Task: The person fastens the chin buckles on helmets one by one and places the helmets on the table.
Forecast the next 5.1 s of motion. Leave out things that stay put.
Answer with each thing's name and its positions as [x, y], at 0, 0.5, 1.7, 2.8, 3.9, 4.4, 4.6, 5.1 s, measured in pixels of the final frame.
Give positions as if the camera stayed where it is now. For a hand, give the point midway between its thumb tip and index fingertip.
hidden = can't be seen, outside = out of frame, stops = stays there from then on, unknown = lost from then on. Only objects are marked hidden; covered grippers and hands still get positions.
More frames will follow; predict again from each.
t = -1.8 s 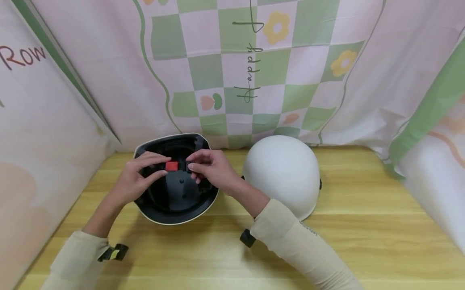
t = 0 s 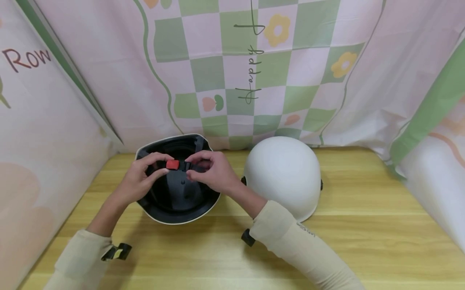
left hand: [180, 165] [180, 165] [178, 165] [182, 168] [147, 162] [150, 164] stops
right hand: [196, 168] [196, 168] [193, 167] [195, 171] [203, 171] [211, 157] [218, 152] [219, 152]

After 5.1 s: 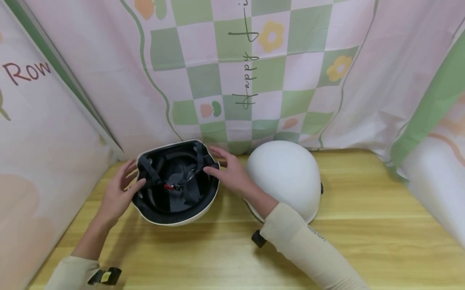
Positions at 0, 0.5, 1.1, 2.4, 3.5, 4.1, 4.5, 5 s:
left hand: [150, 168] [147, 172] [152, 177] [148, 174] [143, 176] [141, 171] [139, 172] [146, 173]
right hand: [217, 157] [219, 161] [219, 162] [220, 164] [223, 172] [222, 179] [221, 183] [224, 186]

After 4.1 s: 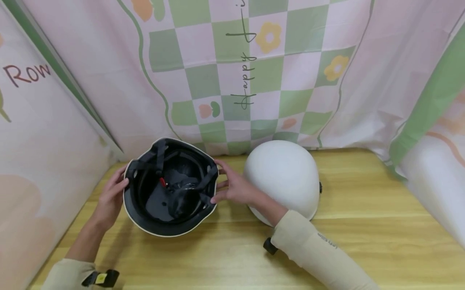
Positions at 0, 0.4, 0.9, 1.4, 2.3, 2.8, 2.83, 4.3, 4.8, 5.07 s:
left hand: [141, 172] [138, 172] [145, 174] [144, 175] [149, 172] [148, 171] [148, 171] [150, 179] [153, 178] [154, 178]
right hand: [221, 179] [220, 183] [223, 185] [223, 189] [222, 191] [222, 187] [222, 185] [183, 164] [173, 160] [170, 160]

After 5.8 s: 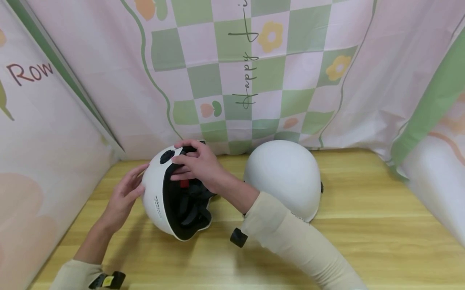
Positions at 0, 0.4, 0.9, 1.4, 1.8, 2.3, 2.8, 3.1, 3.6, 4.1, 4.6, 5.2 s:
white helmet with black lining: [178, 190] [178, 189] [175, 187] [172, 182] [173, 182] [175, 182] [176, 182] [177, 182] [178, 183] [178, 183] [180, 184] [183, 184]
right hand: [183, 153] [191, 151] [201, 151] [209, 152] [212, 153] [218, 156] [220, 159] [221, 160] [219, 165] [219, 166] [221, 166] [217, 169]

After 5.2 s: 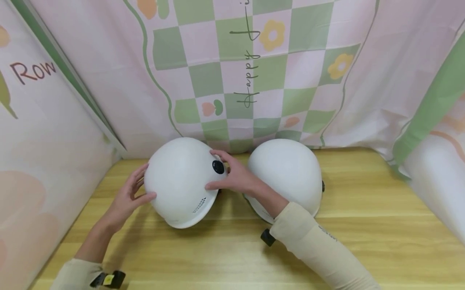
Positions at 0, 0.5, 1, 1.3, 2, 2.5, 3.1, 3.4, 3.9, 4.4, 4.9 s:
left hand: [161, 178] [164, 182] [168, 181] [169, 182] [173, 182] [174, 178] [174, 179] [174, 179] [177, 173] [210, 174] [241, 171]
right hand: [218, 167] [221, 171] [221, 170] [222, 171] [222, 173] [222, 173] [222, 173] [223, 169] [228, 163] [249, 159] [286, 153]

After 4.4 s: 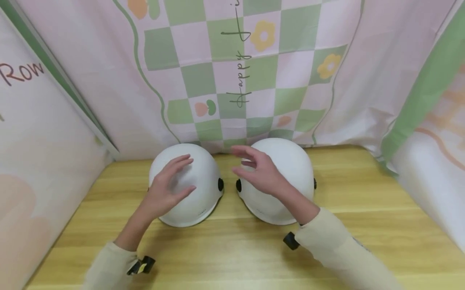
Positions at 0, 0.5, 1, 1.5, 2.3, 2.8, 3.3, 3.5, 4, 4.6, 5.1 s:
left hand: [203, 174] [234, 170] [245, 171] [255, 173] [259, 174] [259, 174] [257, 174] [257, 174] [256, 177] [258, 175] [258, 172]
right hand: [242, 158] [278, 152] [304, 152] [315, 161] stops

